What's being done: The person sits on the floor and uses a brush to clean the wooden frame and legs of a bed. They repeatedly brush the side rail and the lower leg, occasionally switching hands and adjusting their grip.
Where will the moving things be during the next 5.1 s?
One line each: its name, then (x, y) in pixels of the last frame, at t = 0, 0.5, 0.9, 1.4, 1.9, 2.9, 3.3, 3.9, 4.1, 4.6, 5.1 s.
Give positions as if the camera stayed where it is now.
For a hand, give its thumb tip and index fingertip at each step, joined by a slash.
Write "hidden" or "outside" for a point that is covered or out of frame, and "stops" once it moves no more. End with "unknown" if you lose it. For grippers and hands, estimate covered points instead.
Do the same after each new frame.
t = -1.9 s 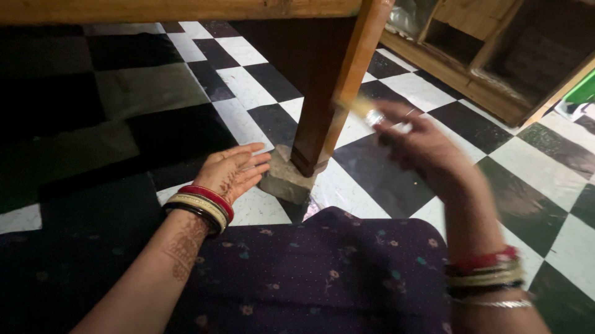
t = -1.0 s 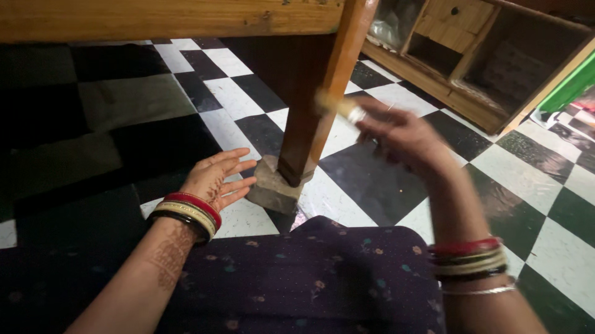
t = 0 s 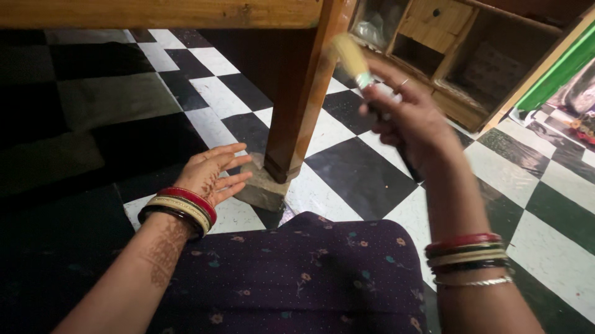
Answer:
paintbrush with black handle: (374, 98) (325, 180) (349, 106) (328, 161) (332, 148) (328, 184) (359, 112) (318, 183) (348, 114) (327, 184) (376, 89)
left hand: (230, 153)/(243, 147) (227, 153)/(240, 148) (226, 150)/(239, 144) (222, 145)/(234, 139) (224, 147)/(237, 142) (227, 150)/(240, 146) (226, 153)/(240, 149) (222, 150)/(235, 146) (218, 148)/(232, 143) (218, 148)/(232, 144) (214, 150)/(227, 144)
right hand: (371, 96)/(368, 72) (324, 178)/(321, 169) (349, 104)/(344, 82) (326, 162)/(324, 155) (330, 147)/(328, 133) (323, 179)/(321, 169) (357, 114)/(352, 104) (314, 181)/(312, 173) (355, 116)/(348, 116) (324, 183)/(324, 175) (374, 86)/(364, 71)

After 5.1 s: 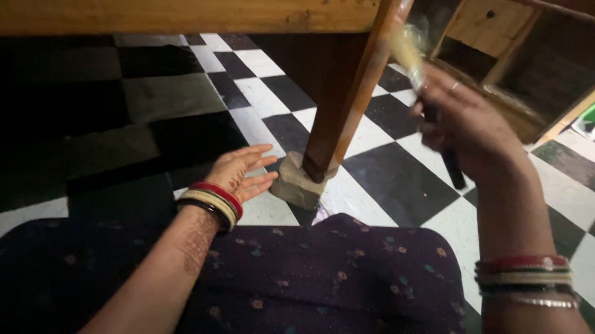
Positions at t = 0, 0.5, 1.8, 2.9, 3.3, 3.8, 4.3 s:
paintbrush with black handle: (425, 98) (357, 201) (417, 114) (397, 99) (346, 199) (355, 128) (350, 150)
left hand: (259, 151)/(270, 147) (259, 154)/(273, 150) (257, 151)/(269, 147) (255, 155)/(267, 152) (251, 158)/(264, 153) (254, 159)/(266, 154) (245, 162)/(259, 155)
right hand: (424, 96)/(413, 79) (355, 199)/(351, 187) (419, 112)/(412, 93) (398, 99)/(396, 70) (339, 195)/(344, 182) (361, 129)/(357, 119) (348, 134)/(339, 138)

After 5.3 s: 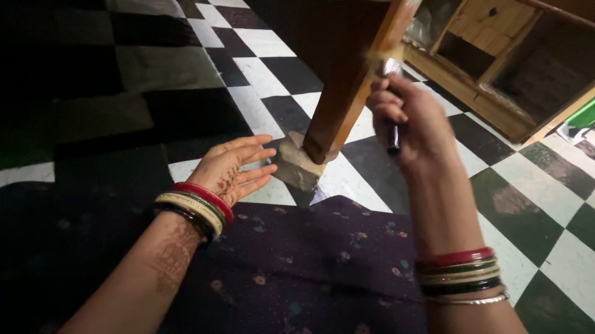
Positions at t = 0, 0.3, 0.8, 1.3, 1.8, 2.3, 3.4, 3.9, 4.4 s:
paintbrush with black handle: (391, 91) (350, 143) (377, 100) (316, 177) (361, 94) (320, 159) (380, 71) (312, 26) outside
left hand: (256, 146)/(268, 141) (261, 145)/(274, 141) (257, 141)/(266, 133) (253, 140)/(265, 132) (242, 138)/(254, 130) (227, 140)/(237, 132) (230, 138)/(240, 129) (216, 125)/(231, 113) (166, 78)/(183, 67)
right hand: (393, 74)/(386, 74) (352, 143)/(348, 145) (373, 88)/(360, 82) (314, 169)/(312, 176) (367, 84)/(349, 83) (320, 145)/(317, 143) (383, 55)/(373, 48) (294, 36)/outside (359, 4)/outside

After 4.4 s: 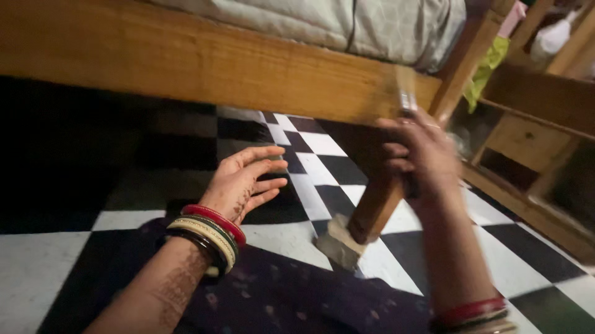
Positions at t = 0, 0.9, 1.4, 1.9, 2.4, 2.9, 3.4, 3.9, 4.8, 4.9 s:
paintbrush with black handle: (408, 119) (366, 106) (288, 75) (434, 123) (268, 130) (433, 160) (303, 120) (409, 129) (392, 114) (413, 116)
left hand: (270, 161)/(279, 155) (170, 113)/(185, 101) (197, 124)/(212, 114) (190, 132)/(202, 128) (233, 136)/(245, 129) (238, 133)/(250, 125) (245, 144)/(258, 135) (249, 140)/(263, 131) (245, 143)/(259, 134) (238, 138)/(251, 133)
right hand: (401, 127)/(398, 111) (377, 108)/(363, 97) (297, 98)/(295, 76) (430, 125)/(432, 107) (276, 159)/(271, 121) (420, 162)/(431, 143) (287, 148)/(302, 104) (410, 138)/(408, 119) (406, 121)/(391, 107) (415, 125)/(413, 106)

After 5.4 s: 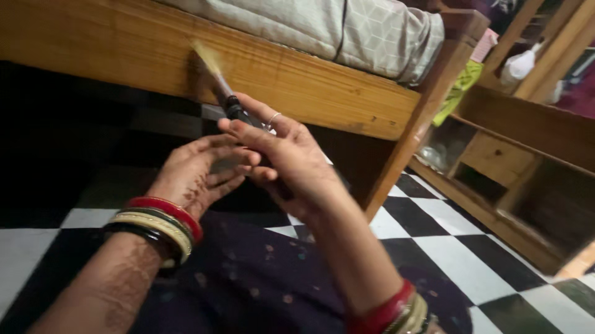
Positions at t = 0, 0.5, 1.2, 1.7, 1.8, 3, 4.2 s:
paintbrush with black handle: (234, 108) (401, 157) (318, 134) (353, 146) (300, 132) (220, 105) (209, 107)
left hand: (229, 145)/(239, 141) (187, 128)/(202, 120) (180, 136)/(195, 128) (198, 139)/(214, 133) (204, 142)/(217, 135) (192, 135)/(208, 128) (181, 130)/(197, 123)
right hand: (243, 127)/(239, 96) (391, 153)/(401, 141) (334, 137)/(325, 122) (352, 159)/(361, 140) (280, 139)/(296, 113) (228, 117)/(225, 90) (222, 121)/(213, 95)

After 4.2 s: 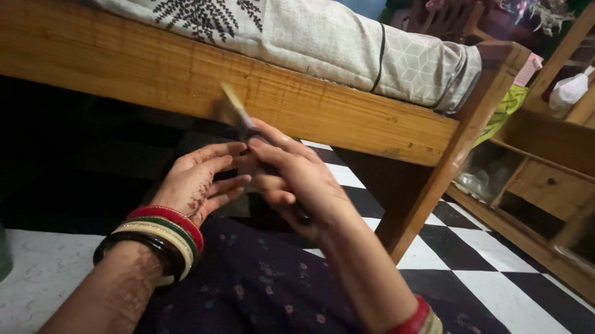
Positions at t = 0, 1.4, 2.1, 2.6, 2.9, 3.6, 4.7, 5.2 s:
paintbrush with black handle: (254, 135) (378, 174) (283, 145) (344, 161) (233, 142) outside (105, 112) (130, 110)
left hand: (229, 155)/(242, 149) (218, 161)/(230, 158) (228, 166)/(238, 160) (240, 161)/(252, 160) (242, 138)/(257, 150) outside (87, 122)/(84, 129) (115, 114)/(113, 119)
right hand: (266, 148)/(257, 125) (382, 181)/(377, 163) (285, 158)/(287, 131) (334, 169)/(347, 157) (236, 168)/(240, 142) (195, 217)/(187, 195) (193, 314)/(183, 316) (194, 310)/(185, 311)

